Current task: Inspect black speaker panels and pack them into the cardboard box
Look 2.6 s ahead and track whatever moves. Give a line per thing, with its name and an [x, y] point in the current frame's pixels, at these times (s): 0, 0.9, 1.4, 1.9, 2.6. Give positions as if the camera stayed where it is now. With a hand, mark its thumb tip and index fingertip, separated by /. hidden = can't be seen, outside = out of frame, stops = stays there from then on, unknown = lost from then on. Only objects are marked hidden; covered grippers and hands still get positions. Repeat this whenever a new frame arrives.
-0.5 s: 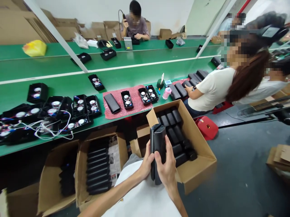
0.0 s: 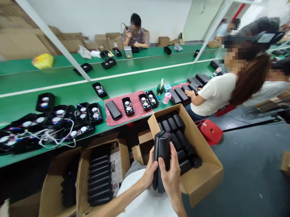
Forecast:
black speaker panel: [157, 158] [157, 158] [150, 140] hidden hidden
black speaker panel: [164, 160] [164, 162] [169, 153] [175, 153] [171, 144]
right hand: [161, 157]/[170, 143] [163, 156]/[170, 142] [168, 156]/[173, 141] [178, 164]/[179, 148] [173, 147]/[174, 141]

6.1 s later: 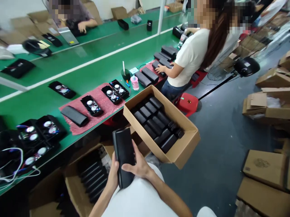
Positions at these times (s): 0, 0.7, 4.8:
black speaker panel: [116, 156] [120, 170] hidden
black speaker panel: [125, 157] [131, 167] hidden
left hand: [116, 160]/[118, 149] [120, 184]/[119, 152] unknown
right hand: [120, 170]/[131, 140] [124, 184]/[136, 142] unknown

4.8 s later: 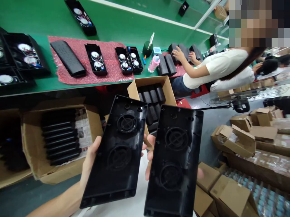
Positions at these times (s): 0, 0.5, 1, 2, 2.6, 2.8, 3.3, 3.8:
black speaker panel: hidden [132, 139] [132, 132] [167, 119] [166, 129] [166, 123] [165, 108] [163, 107]

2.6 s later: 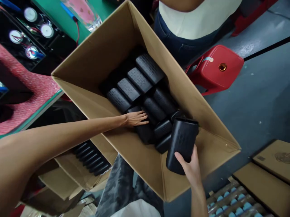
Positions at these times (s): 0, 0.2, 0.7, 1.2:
black speaker panel: [182, 146] [181, 132] [172, 95] [169, 94]
right hand: [177, 151]/[187, 140] [176, 137]/[190, 127] [174, 103]/[179, 91] [170, 99]/[174, 90]

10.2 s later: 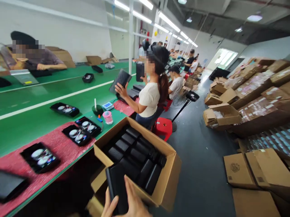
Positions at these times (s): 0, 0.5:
pair of black speaker panels: [118, 188] [140, 158]
left hand: [120, 191]/[115, 177] [127, 196]/[125, 194]
right hand: outside/[126, 172] [141, 169]/[141, 154]

